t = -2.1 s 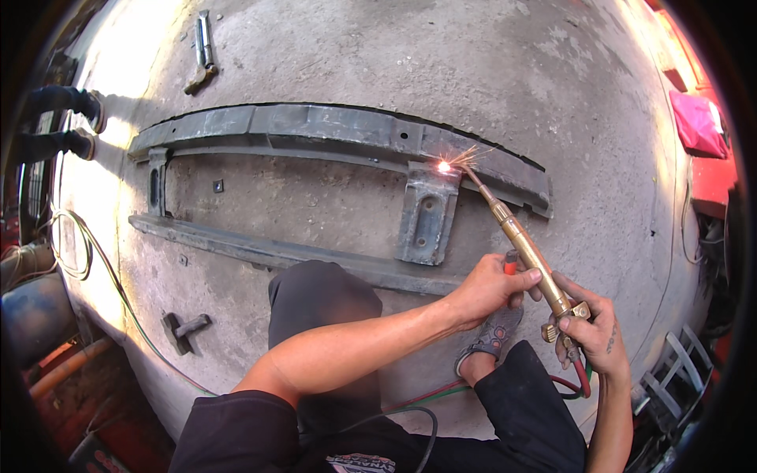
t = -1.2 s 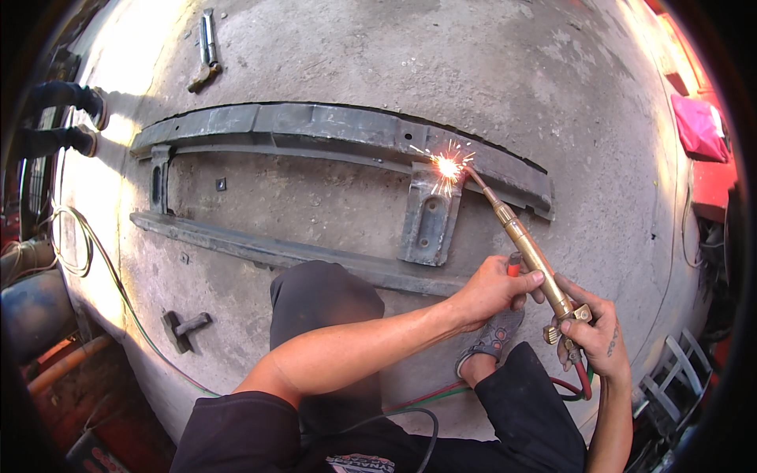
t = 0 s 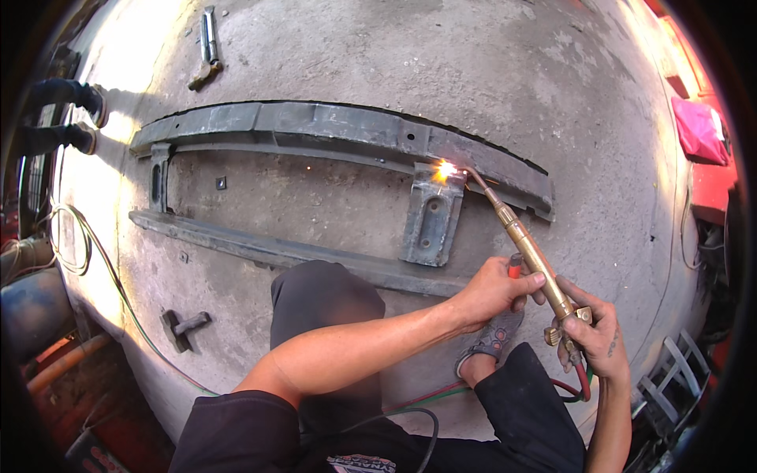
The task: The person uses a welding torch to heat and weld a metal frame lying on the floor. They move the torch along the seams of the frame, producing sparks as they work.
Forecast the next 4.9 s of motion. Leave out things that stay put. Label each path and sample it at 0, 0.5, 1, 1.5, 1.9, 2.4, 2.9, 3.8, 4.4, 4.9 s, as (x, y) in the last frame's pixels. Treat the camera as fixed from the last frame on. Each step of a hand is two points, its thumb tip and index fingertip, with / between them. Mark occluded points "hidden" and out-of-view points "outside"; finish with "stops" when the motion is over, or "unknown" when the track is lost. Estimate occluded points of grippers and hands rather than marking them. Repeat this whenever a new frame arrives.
left hand: (545, 276)/(546, 280) (545, 275)/(545, 283) (543, 275)/(543, 282) (544, 281)/(545, 290) (531, 278)/(533, 290) stops
right hand: (564, 321)/(557, 284) (562, 322)/(556, 284) (561, 324)/(555, 284) (562, 333)/(556, 295) (545, 328)/(546, 290) (540, 331)/(540, 297) stops

